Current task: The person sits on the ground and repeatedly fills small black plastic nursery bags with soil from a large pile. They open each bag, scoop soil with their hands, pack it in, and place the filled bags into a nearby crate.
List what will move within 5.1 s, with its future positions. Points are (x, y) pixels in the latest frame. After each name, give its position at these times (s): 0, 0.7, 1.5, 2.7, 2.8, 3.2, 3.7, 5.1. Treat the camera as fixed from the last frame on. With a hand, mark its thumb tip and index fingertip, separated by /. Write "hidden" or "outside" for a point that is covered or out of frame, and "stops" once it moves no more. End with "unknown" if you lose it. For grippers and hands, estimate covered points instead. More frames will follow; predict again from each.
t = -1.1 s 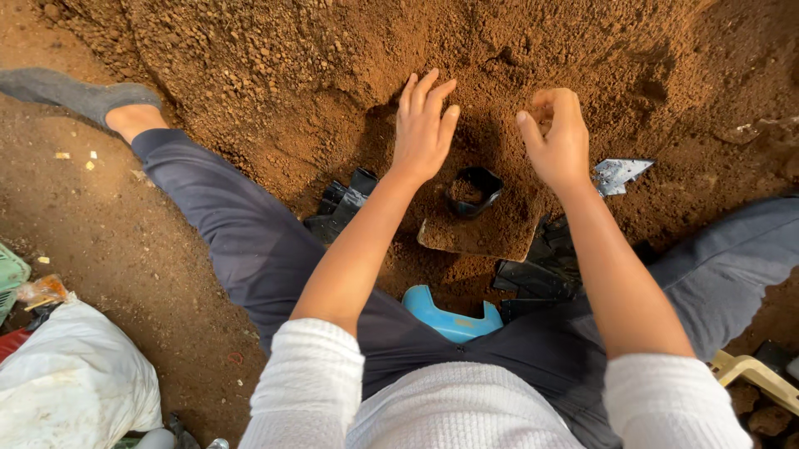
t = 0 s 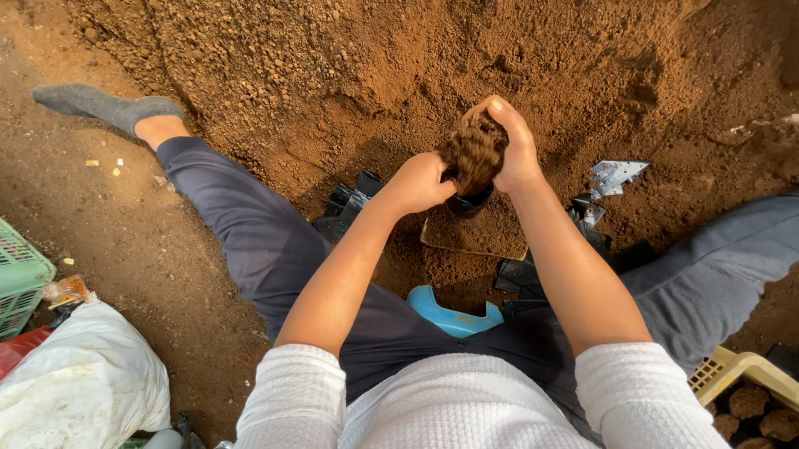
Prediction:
small black plastic nursery bag: (471, 200) (476, 201) (462, 239) (457, 232) (463, 234) (468, 240) (458, 237) (459, 233)
left hand: (453, 187)/(445, 184) (457, 212)/(472, 177) (445, 251)/(454, 217) (455, 226)/(467, 203) (463, 225)/(480, 207) (477, 219)/(484, 216) (449, 236)/(438, 216) (435, 219)/(429, 220)
right hand: (495, 103)/(478, 115) (500, 152)/(503, 144) (483, 266)/(490, 244) (479, 265)/(474, 254) (472, 269)/(473, 254) (479, 260)/(488, 239) (472, 241)/(493, 240) (446, 166)/(465, 140)

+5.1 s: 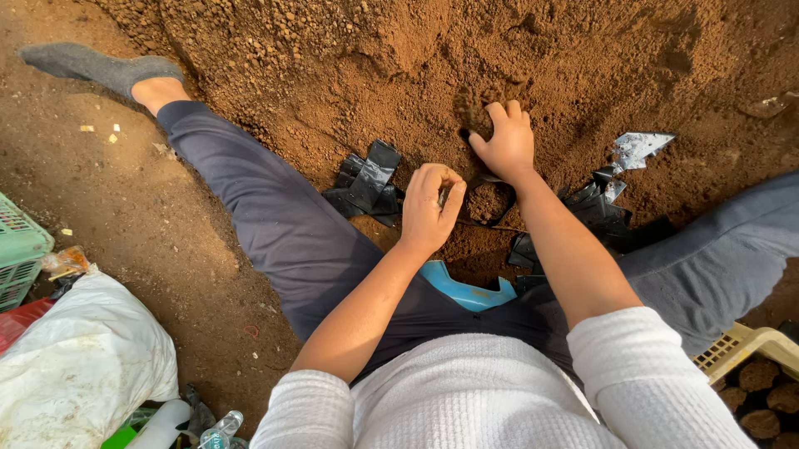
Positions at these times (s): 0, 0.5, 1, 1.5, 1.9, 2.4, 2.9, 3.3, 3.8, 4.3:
small black plastic nursery bag: (487, 200) (490, 209) (487, 214) (478, 218) (478, 218) (487, 214) (484, 208) (475, 207) stops
left hand: (463, 184)/(455, 186) (488, 221)/(495, 198) (480, 231)/(483, 199) (455, 205)/(450, 197) (468, 220)/(452, 219) (469, 213)/(462, 205) (464, 204)/(457, 208) (453, 206)/(448, 216) (467, 233)/(480, 234) (463, 238)/(475, 230)
right hand: (470, 131)/(490, 103) (549, 116)/(531, 131) (520, 149)/(522, 169) (490, 205)/(498, 212) (499, 197)/(518, 208) (509, 205)/(521, 213) (503, 198)/(518, 212) (498, 127)/(517, 121) (516, 117)/(505, 134) (516, 176)/(506, 188)

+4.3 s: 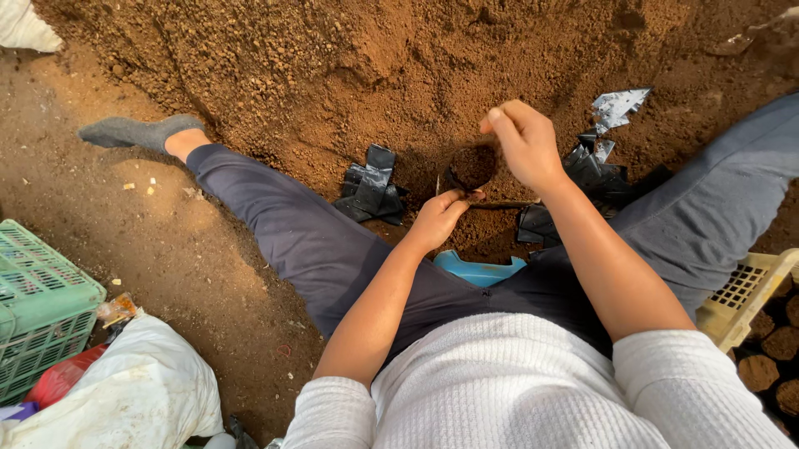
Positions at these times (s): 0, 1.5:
left hand: (466, 203)/(477, 196) (445, 187)/(437, 202)
right hand: (493, 119)/(489, 134) (484, 172)/(477, 153)

